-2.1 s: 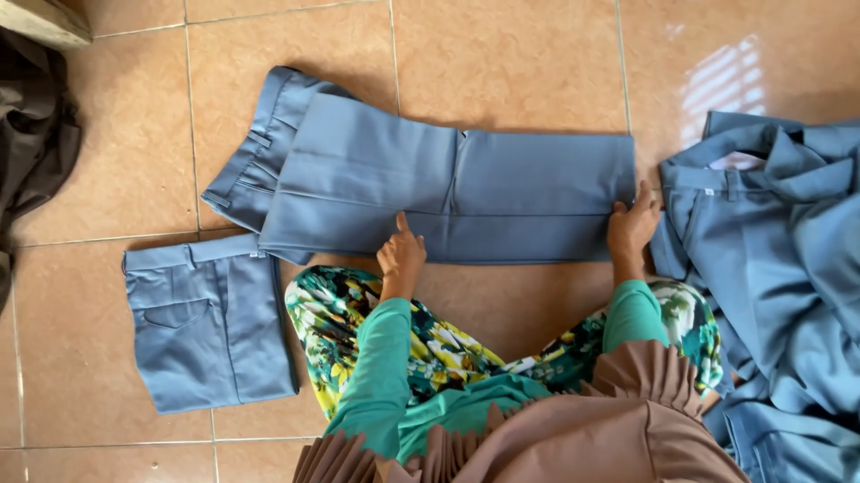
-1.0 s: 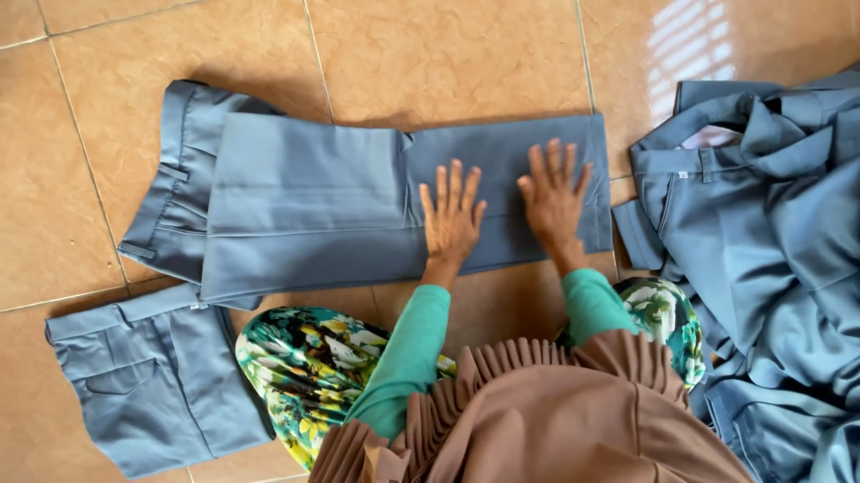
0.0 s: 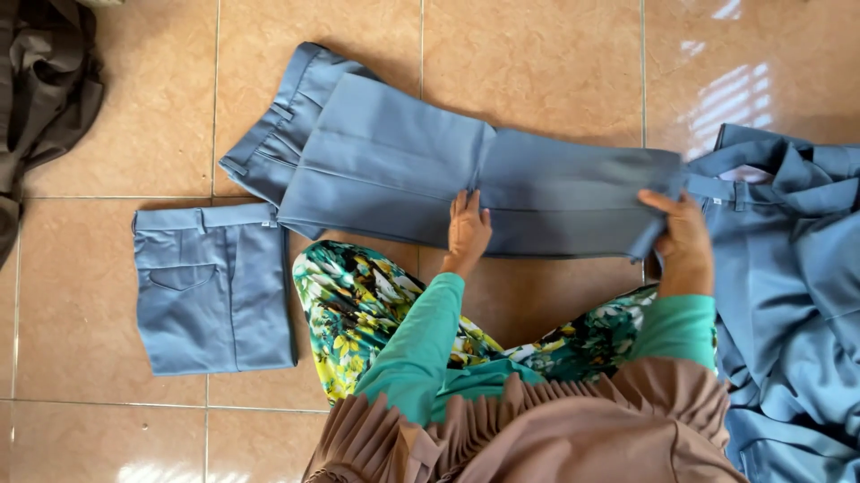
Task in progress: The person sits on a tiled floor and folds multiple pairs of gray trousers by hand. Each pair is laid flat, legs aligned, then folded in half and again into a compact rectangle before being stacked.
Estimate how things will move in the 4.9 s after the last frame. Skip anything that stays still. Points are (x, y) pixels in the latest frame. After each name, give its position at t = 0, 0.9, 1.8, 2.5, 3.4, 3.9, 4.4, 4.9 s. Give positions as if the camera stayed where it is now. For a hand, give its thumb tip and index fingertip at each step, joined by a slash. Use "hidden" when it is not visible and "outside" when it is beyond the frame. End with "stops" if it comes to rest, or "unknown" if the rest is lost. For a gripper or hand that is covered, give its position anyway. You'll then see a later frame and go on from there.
gray-blue trousers: (443, 174) (452, 160) (446, 161) (445, 164) (450, 167) (532, 195) (469, 184) (491, 174)
left hand: (486, 210)/(477, 190) (464, 163)/(462, 185) (518, 185)/(521, 158) (496, 151)/(487, 123) (480, 268)/(456, 212) (567, 277)/(546, 238) (540, 268)/(535, 275) (429, 205)/(412, 195)
right hand: (639, 194)/(658, 174) (484, 178)/(507, 149) (548, 185)/(560, 160) (607, 175)/(630, 155) (611, 222)/(623, 206) (615, 184)/(643, 132) (491, 198)/(516, 170) (526, 208)/(532, 173)

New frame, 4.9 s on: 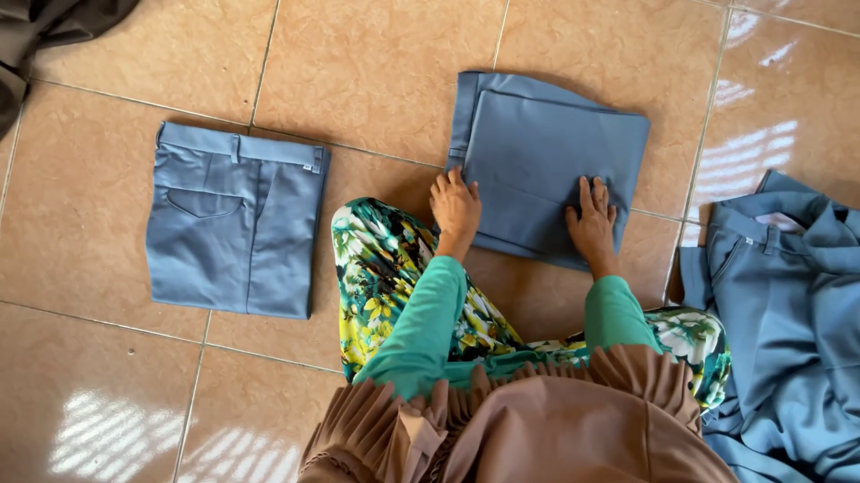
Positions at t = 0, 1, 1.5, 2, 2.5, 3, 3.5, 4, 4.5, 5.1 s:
gray-blue trousers: (544, 168) (536, 170) (533, 167) (537, 161) (534, 168) (539, 181) (479, 198) (511, 160) (515, 161) (518, 164)
left hand: (473, 185)/(458, 171) (462, 153)/(444, 130) (511, 119)/(517, 92) (537, 182)/(539, 153) (456, 187)/(437, 156) (489, 204)/(452, 187) (517, 182)/(451, 163) (531, 219)/(527, 193) (541, 212)/(541, 181) (524, 153)/(523, 118)
right hand: (569, 210)/(584, 176) (595, 197)/(613, 176) (564, 130)/(582, 104) (540, 181)/(560, 159) (587, 208)/(612, 187) (532, 277)/(564, 224) (536, 263)/(541, 276) (554, 227)/(568, 213) (553, 196)/(572, 172) (545, 169)/(569, 146)

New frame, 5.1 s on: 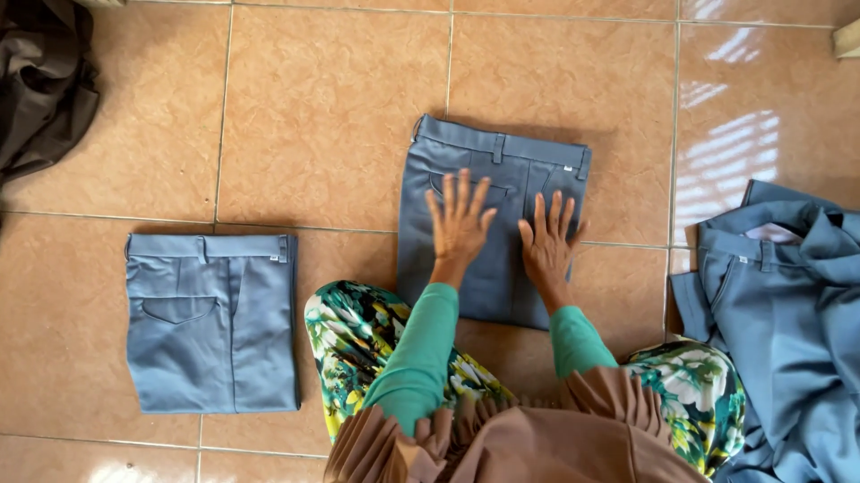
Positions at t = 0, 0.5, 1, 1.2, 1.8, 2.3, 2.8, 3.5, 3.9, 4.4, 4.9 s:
gray-blue trousers: (492, 221) (490, 225) (496, 224) (498, 226) (443, 195) (206, 313) (240, 316) (238, 303) (205, 315) (203, 317) (211, 300)
left hand: (496, 209)/(487, 177) (434, 179)/(418, 157) (445, 222)/(415, 221) (447, 221)/(423, 220) (366, 184)/(345, 178) (139, 318)/(115, 322) (184, 327)/(163, 332) (183, 313)/(159, 316) (201, 314)/(144, 313) (256, 302)/(222, 302) (299, 246)/(265, 234)
right hand: (520, 224)/(540, 196) (524, 201)/(536, 174) (541, 224)/(577, 198) (539, 225)/(562, 215) (479, 181)/(503, 161) (246, 293)/(292, 255) (284, 318)/(322, 282) (283, 306)/(314, 274) (271, 271)/(277, 228) (255, 299)/(250, 259) (312, 239)/(320, 202)

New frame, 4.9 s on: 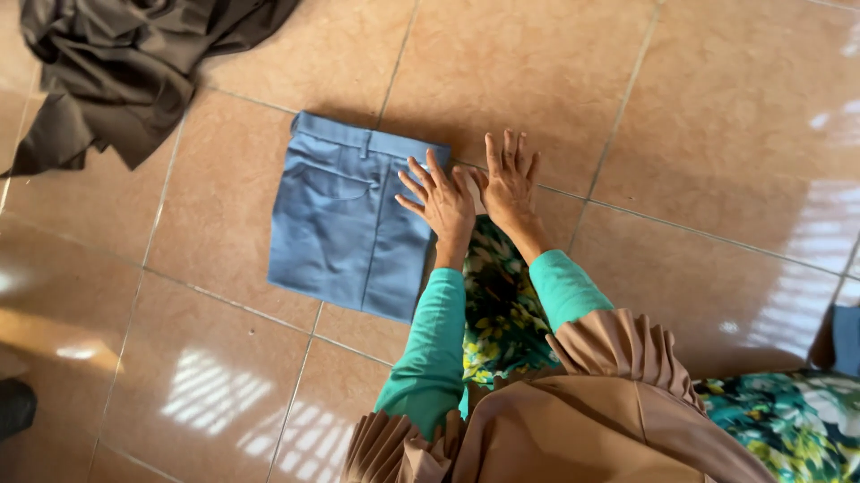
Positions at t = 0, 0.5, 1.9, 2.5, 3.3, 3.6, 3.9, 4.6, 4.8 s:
left hand: (457, 171)/(428, 153) (493, 164)/(466, 142) outside outside/(859, 356) (752, 214)/(728, 213) (774, 307)/(734, 282) (778, 300)/(735, 275) (717, 225)/(684, 224) (666, 197)/(655, 199)
right hand: (470, 168)/(489, 133) (518, 165)/(546, 130) outside outside (859, 278)/outside (818, 264)/(859, 242) (839, 252)/(845, 256) (706, 264)/(734, 239) (712, 281)/(745, 249)

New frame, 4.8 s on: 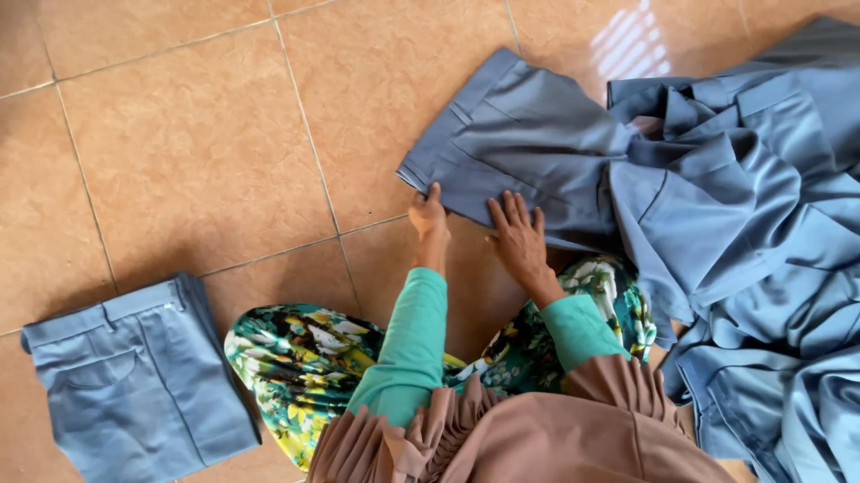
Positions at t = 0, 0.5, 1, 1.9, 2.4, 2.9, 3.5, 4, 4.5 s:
gray-blue trousers: (618, 181) (454, 187) (449, 190) (390, 207) (345, 214) (360, 224) (353, 214) (363, 202) (360, 196)
left hand: (432, 182)/(430, 186) (259, 242)/(260, 246) (359, 224)/(367, 241) (245, 240)/(243, 251) (214, 248)/(168, 263) (349, 187)/(346, 179) (292, 178)/(288, 172) (301, 153)/(296, 150) (301, 151)/(297, 150)
right hand: (490, 238)/(490, 200) (380, 252)/(349, 232) (420, 259)/(400, 225) (401, 296)/(396, 254) (492, 216)/(487, 184) (517, 227)/(520, 197) (553, 197)/(539, 206) (547, 204)/(557, 178) (552, 192)/(564, 168)

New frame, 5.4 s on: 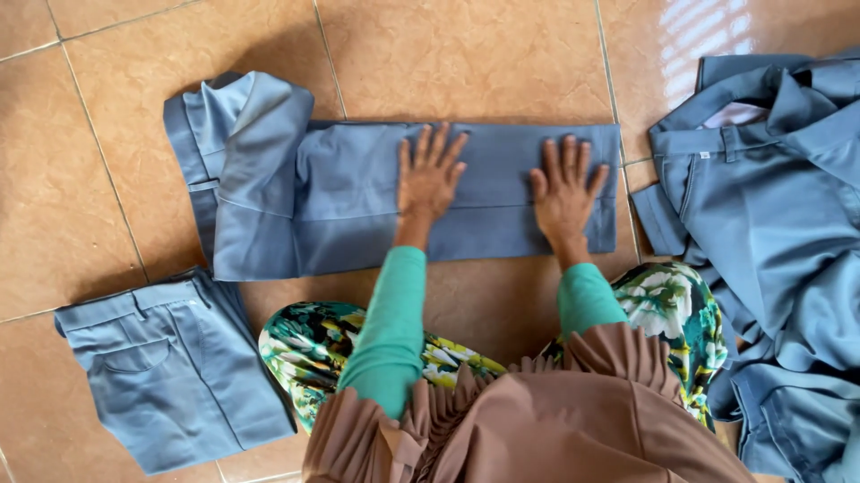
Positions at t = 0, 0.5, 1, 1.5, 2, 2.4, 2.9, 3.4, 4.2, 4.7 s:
gray-blue trousers: (390, 188) (393, 192) (393, 189) (393, 186) (386, 193) (384, 189) (381, 186) (504, 197) (427, 178) (422, 184)
left hand: (463, 163)/(465, 135) (506, 206)/(501, 176) (441, 175)/(429, 144) (430, 146)/(420, 114) (453, 170)/(435, 138) (453, 182)/(431, 156) (443, 205)/(418, 184) (579, 204)/(573, 175) (446, 164)/(432, 167) (480, 178)/(470, 147)
right hand: (534, 169)/(549, 140) (509, 196)/(523, 167) (531, 171)/(548, 141) (530, 151)/(535, 117) (488, 167)/(492, 132) (572, 157)/(589, 125) (580, 164)/(607, 154) (810, 191)/(813, 132) (457, 203)/(468, 166) (504, 176)/(504, 155)

